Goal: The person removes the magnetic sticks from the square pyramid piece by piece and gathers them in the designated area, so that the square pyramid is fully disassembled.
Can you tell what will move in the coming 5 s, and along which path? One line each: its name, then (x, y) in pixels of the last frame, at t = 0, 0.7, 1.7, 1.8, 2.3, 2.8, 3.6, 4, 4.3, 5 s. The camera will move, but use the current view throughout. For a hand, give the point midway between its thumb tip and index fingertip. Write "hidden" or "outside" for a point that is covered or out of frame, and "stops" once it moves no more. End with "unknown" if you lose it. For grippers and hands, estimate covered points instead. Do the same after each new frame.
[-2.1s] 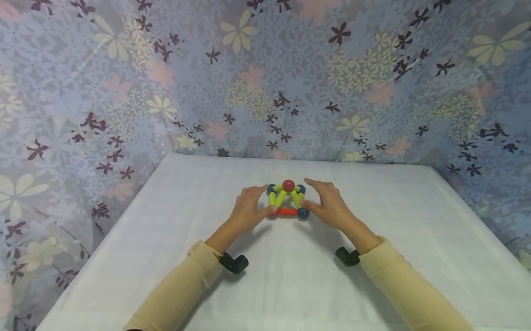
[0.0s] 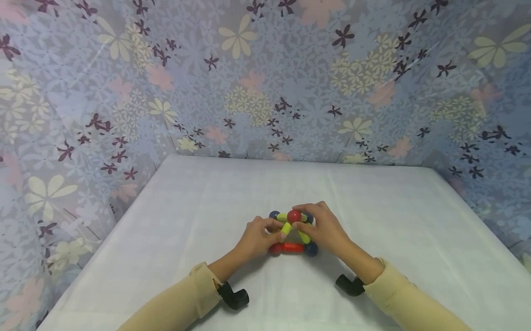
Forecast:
red magnetic ball: (295, 217) (294, 221) (295, 220) (295, 221) (294, 220) (295, 220) (296, 222) (294, 222) (296, 220) (302, 208)
yellow-green magnetic stick: (283, 217) (283, 220) (283, 221) (283, 221) (283, 221) (283, 224) (282, 230) (280, 231) (277, 229) (278, 234)
yellow-green magnetic stick: (285, 231) (285, 234) (276, 237) (275, 239) (275, 239) (284, 245) (296, 250) (296, 250) (297, 250) (312, 249)
left hand: (291, 231) (293, 236) (280, 226) (279, 219) (291, 219) (292, 223) (292, 229) (290, 230) (283, 227) (283, 238)
right hand: (299, 217) (298, 221) (300, 220) (299, 221) (300, 221) (302, 220) (299, 222) (298, 222) (299, 221) (305, 207)

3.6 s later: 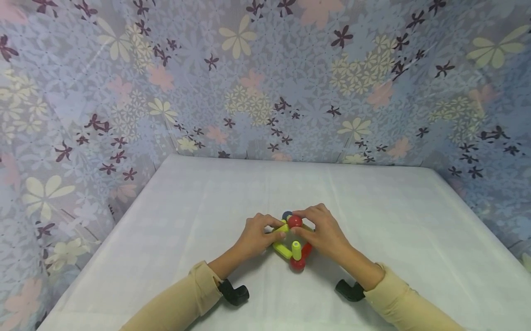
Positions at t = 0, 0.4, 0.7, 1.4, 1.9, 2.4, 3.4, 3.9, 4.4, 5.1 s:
magnetic stick and ball frame: (293, 242) (292, 241) (293, 242) (296, 240) (298, 242) (297, 242) (296, 244) (289, 241) (284, 238) (278, 234)
red magnetic ball: (295, 222) (294, 222) (296, 220) (301, 208) (301, 205) (299, 206) (300, 206) (314, 205) (329, 213) (324, 220)
yellow-green magnetic stick: hidden hidden hidden (291, 215) (291, 215) (289, 216) (283, 217) (274, 212) (267, 210) (260, 207)
yellow-green magnetic stick: (281, 230) (280, 231) (277, 229) (277, 234) (281, 241) (279, 245) (278, 247) (270, 243) (265, 242) (259, 238)
yellow-green magnetic stick: (296, 250) (296, 250) (297, 250) (312, 249) (317, 250) (316, 251) (316, 251) (306, 249) (300, 246) (294, 241)
left hand: (292, 230) (290, 230) (283, 227) (283, 238) (285, 236) (291, 214) (292, 216) (283, 211) (276, 210) (269, 207)
right hand: (298, 222) (298, 222) (299, 221) (305, 207) (305, 203) (303, 204) (303, 205) (317, 201) (332, 210) (329, 219)

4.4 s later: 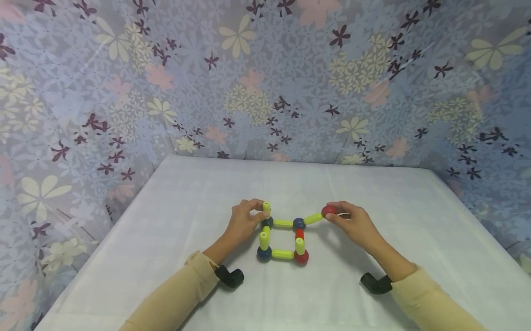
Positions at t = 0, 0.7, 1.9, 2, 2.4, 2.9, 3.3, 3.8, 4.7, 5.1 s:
magnetic stick and ball frame: (283, 238) (277, 234) (251, 240) stops
red magnetic ball: (329, 212) (323, 220) (302, 226) (302, 226) (300, 226) (300, 227) (303, 230) (318, 222) (328, 190) (327, 191)
yellow-green magnetic stick: (266, 210) (259, 207) (235, 211) stops
yellow-green magnetic stick: (264, 242) (258, 238) (226, 241) stops
yellow-green magnetic stick: (300, 246) (293, 241) (262, 248) stops
left hand: (275, 210) (268, 206) (293, 198) (293, 204) (293, 221) (292, 226) (295, 228) (292, 227) (292, 227) (291, 213)
right hand: (331, 210) (328, 219) (307, 226) (307, 226) (305, 226) (304, 228) (307, 231) (322, 222) (333, 189) (334, 186)

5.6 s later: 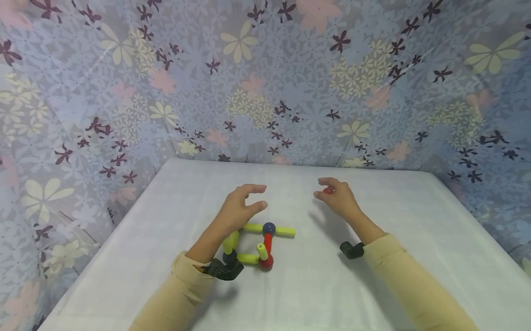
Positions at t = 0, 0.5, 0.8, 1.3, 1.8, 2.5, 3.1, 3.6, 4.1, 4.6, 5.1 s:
magnetic stick and ball frame: (251, 244) (251, 244) (251, 243) (255, 245) (287, 251) (298, 253) (299, 253) (303, 256) stops
yellow-green magnetic stick: (235, 215) (235, 215) (235, 214) (240, 215) (269, 221) (270, 225) (265, 232) (270, 235) (253, 226) (254, 199) (254, 193)
yellow-green magnetic stick: (227, 246) (227, 246) (227, 246) (232, 247) (267, 255) (280, 257) (281, 257) (285, 259) stops
yellow-green magnetic stick: (262, 252) (262, 252) (262, 252) (269, 254) (305, 261) (319, 264) (320, 263) (325, 268) stops
left hand: (272, 195) (246, 201) (246, 210) (251, 214) (279, 220) (279, 224) (273, 233) (277, 234) (262, 227) (261, 199) (261, 193)
right hand: (322, 186) (278, 217) (265, 225) (268, 230) (296, 235) (308, 236) (305, 234) (291, 234) stops

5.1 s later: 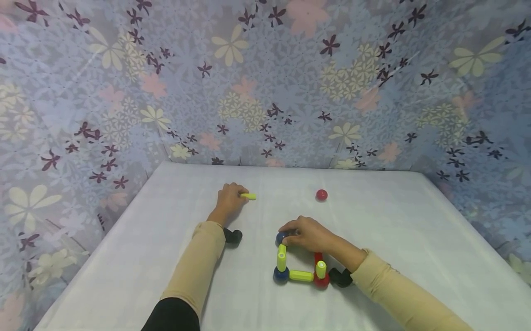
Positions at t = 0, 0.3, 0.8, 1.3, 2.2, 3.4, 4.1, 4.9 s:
yellow-green magnetic stick: (281, 262) (281, 262) (281, 262) (280, 258) (273, 226) (268, 230) (269, 237) (251, 228)
yellow-green magnetic stick: (321, 269) (321, 269) (321, 269) (319, 269) (272, 259) (280, 258) (286, 261) (287, 263)
left hand: (255, 195) (255, 196) (283, 251) (291, 259) (283, 226) (278, 230) (278, 238) (261, 227)
right hand: (287, 237) (287, 237) (287, 237) (288, 234) (312, 238) (302, 239) (295, 237) (292, 240)

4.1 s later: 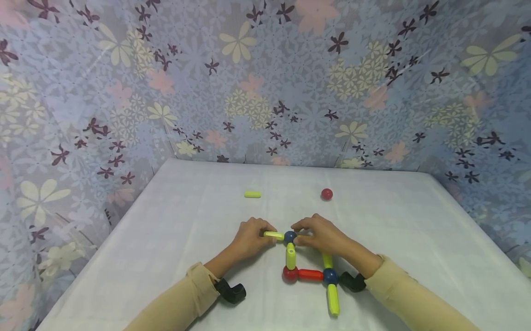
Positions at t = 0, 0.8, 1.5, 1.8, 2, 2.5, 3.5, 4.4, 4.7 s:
yellow-green magnetic stick: (274, 235) (256, 225) (253, 198) (256, 192) stops
yellow-green magnetic stick: (290, 259) (291, 261) (291, 261) (291, 261) (291, 261) (291, 261) (286, 253) (284, 225) (285, 225)
left hand: (282, 236) (265, 225) (260, 197) (263, 192) (264, 192) (281, 224) (296, 253) (294, 223) (293, 223)
right hand: (299, 236) (297, 238) (297, 238) (297, 238) (297, 238) (298, 238) (301, 236) (316, 234) (304, 236)

